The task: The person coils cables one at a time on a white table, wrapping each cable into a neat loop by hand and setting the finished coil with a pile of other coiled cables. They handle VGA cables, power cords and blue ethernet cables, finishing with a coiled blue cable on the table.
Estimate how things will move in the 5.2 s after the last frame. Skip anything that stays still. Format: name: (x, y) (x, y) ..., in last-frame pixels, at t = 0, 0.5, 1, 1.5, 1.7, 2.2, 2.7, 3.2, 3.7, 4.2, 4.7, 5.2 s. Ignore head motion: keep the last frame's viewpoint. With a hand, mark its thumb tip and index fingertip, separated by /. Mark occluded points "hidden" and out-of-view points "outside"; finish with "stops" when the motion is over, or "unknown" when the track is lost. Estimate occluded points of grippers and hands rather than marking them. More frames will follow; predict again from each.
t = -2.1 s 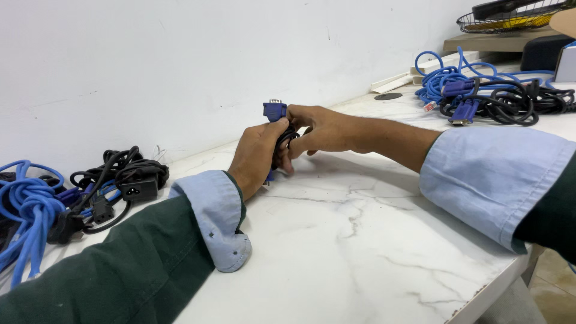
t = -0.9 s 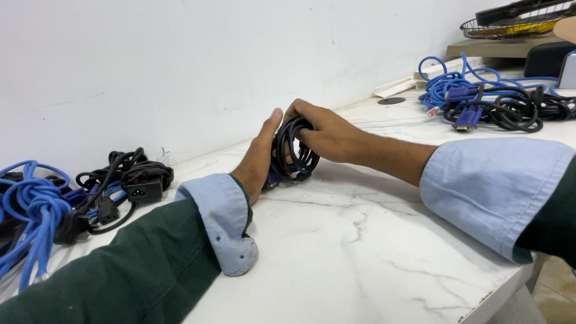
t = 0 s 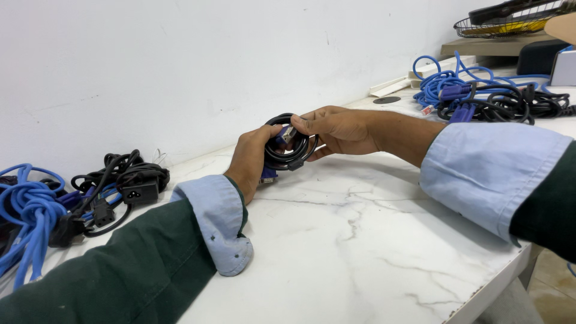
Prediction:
black VGA cable with blue plugs: (289, 144) (283, 152) (284, 148) (313, 109) (336, 113) (299, 137) (291, 142) (282, 132) (269, 128) (274, 123) (303, 126) (306, 134)
left hand: (273, 128)/(285, 144) (266, 129)/(281, 146) (275, 122)/(284, 146) (310, 125)/(303, 137) (319, 128)/(317, 136) (277, 125)/(276, 147) (290, 152)/(284, 146) (278, 115)/(275, 132) (266, 109)/(259, 127) (269, 110)/(262, 125) (308, 129)/(290, 133) (318, 135)/(302, 131)
right hand: (292, 117)/(290, 138) (283, 153)/(278, 130) (283, 121)/(293, 126) (331, 77)/(336, 86) (363, 70)/(364, 82) (331, 73)/(339, 76) (325, 75)/(328, 81) (311, 92)/(318, 97) (295, 117)/(297, 113) (299, 98)/(313, 104) (308, 90)/(315, 93) (315, 110)/(319, 104)

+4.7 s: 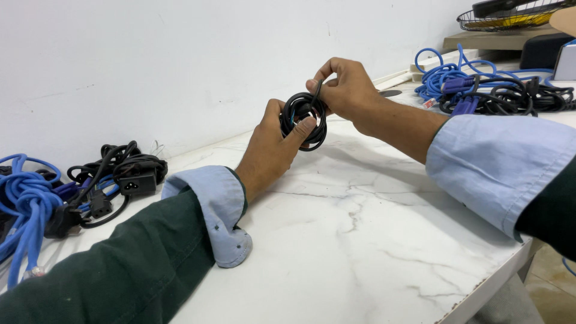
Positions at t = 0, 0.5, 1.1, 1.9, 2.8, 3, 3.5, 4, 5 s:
black VGA cable with blue plugs: (303, 119) (306, 127) (291, 127) (279, 126) (295, 125) (293, 134) (285, 143) (306, 140) (290, 151)
left hand: (309, 121)/(290, 126) (318, 127)/(302, 123) (294, 122)/(282, 150) (268, 99)/(279, 142) (276, 110)/(285, 129) (304, 115)/(274, 90) (299, 123)/(295, 129) (311, 126)/(303, 129) (296, 148)/(294, 141)
right hand: (309, 82)/(316, 85) (316, 103)/(320, 97) (302, 104)/(304, 103) (278, 130)/(287, 123) (295, 74)/(300, 100) (296, 91)/(300, 113) (280, 110)/(283, 117) (288, 93)/(288, 111) (295, 119)/(305, 113)

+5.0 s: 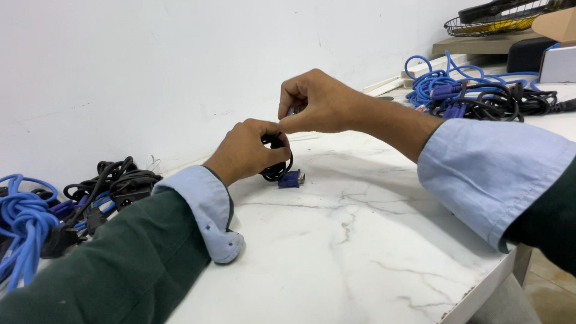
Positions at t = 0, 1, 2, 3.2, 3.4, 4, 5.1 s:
black VGA cable with blue plugs: (277, 162) (187, 167) (148, 176) stops
black VGA cable with blue plugs: (474, 103) (474, 103) (431, 76) (257, 128) (255, 141) (262, 137) (273, 144)
left hand: (285, 157)/(284, 151) (251, 164)/(243, 161) (254, 160)/(248, 154) (243, 118)/(245, 128) (231, 116)/(240, 129) (251, 115)/(242, 118) (251, 121)/(254, 152)
right hand: (282, 130)/(292, 123) (324, 131)/(328, 132) (393, 71)/(405, 48) (288, 105)/(296, 93) (280, 119)/(289, 103) (289, 114)/(301, 136) (290, 90)/(294, 99)

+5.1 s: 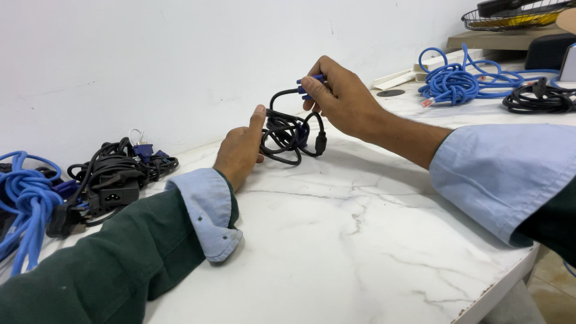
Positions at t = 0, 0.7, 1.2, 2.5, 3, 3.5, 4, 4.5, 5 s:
black VGA cable with blue plugs: (290, 132) (257, 108) (259, 114) (261, 118) (274, 121) (266, 122) (279, 118) (286, 120) (290, 120)
left hand: (263, 110)/(263, 142) (248, 114)/(235, 106) (254, 111)/(239, 112) (257, 112)/(248, 120) (272, 117)/(265, 116) (260, 111)/(262, 113) (293, 132)/(274, 124) (286, 122)/(275, 115) (286, 120)/(276, 115)
right hand: (305, 79)/(308, 89) (286, 99)/(300, 87) (284, 125)/(295, 115) (279, 132)/(291, 122) (278, 118)/(286, 105) (285, 131)/(284, 115) (292, 145)/(294, 105) (289, 138)/(294, 108) (292, 145)/(297, 115)

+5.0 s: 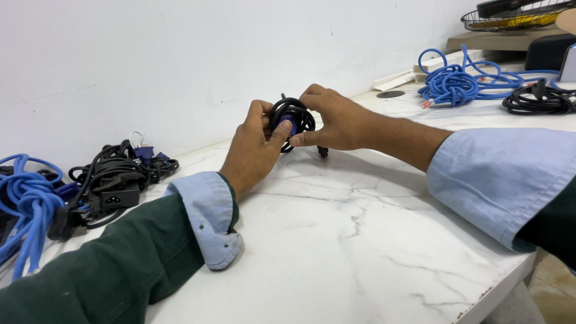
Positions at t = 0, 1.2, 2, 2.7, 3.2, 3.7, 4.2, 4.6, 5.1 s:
black VGA cable with blue plugs: (292, 121) (291, 128) (280, 132) (266, 123) (264, 129) (278, 118) (294, 117) (300, 121) (310, 130)
left hand: (288, 121)/(277, 116) (284, 127)/(276, 114) (265, 130)/(270, 119) (245, 108)/(249, 111) (252, 111)/(248, 112) (289, 133)/(257, 100) (275, 133)/(282, 131) (296, 145)/(282, 149) (290, 151)/(275, 141)
right hand: (293, 147)/(298, 117) (293, 131)/(296, 117) (301, 125)/(275, 89) (369, 64)/(375, 80) (285, 129)/(294, 134) (293, 113)/(293, 124) (321, 76)/(313, 92) (322, 76)/(318, 93) (357, 83)/(358, 83)

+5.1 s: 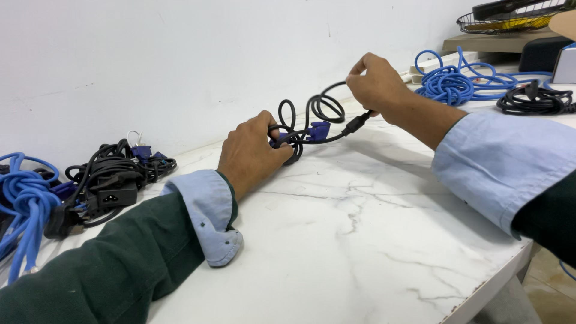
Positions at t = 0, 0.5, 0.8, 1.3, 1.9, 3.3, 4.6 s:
black VGA cable with blue plugs: (308, 129) (279, 130) (275, 133) (278, 129) (289, 122) (316, 99) (336, 115)
left hand: (288, 149)/(274, 139) (282, 134)/(266, 132) (276, 132)/(264, 131) (250, 130)/(250, 144) (175, 91)/(181, 98) (211, 75)/(213, 89) (290, 142)/(272, 139)
right hand: (355, 82)/(356, 82) (303, 133)/(311, 130) (296, 136)/(306, 140) (308, 91)/(308, 108) (434, 46)/(436, 54) (335, 94)/(347, 90) (387, 68)/(387, 80)

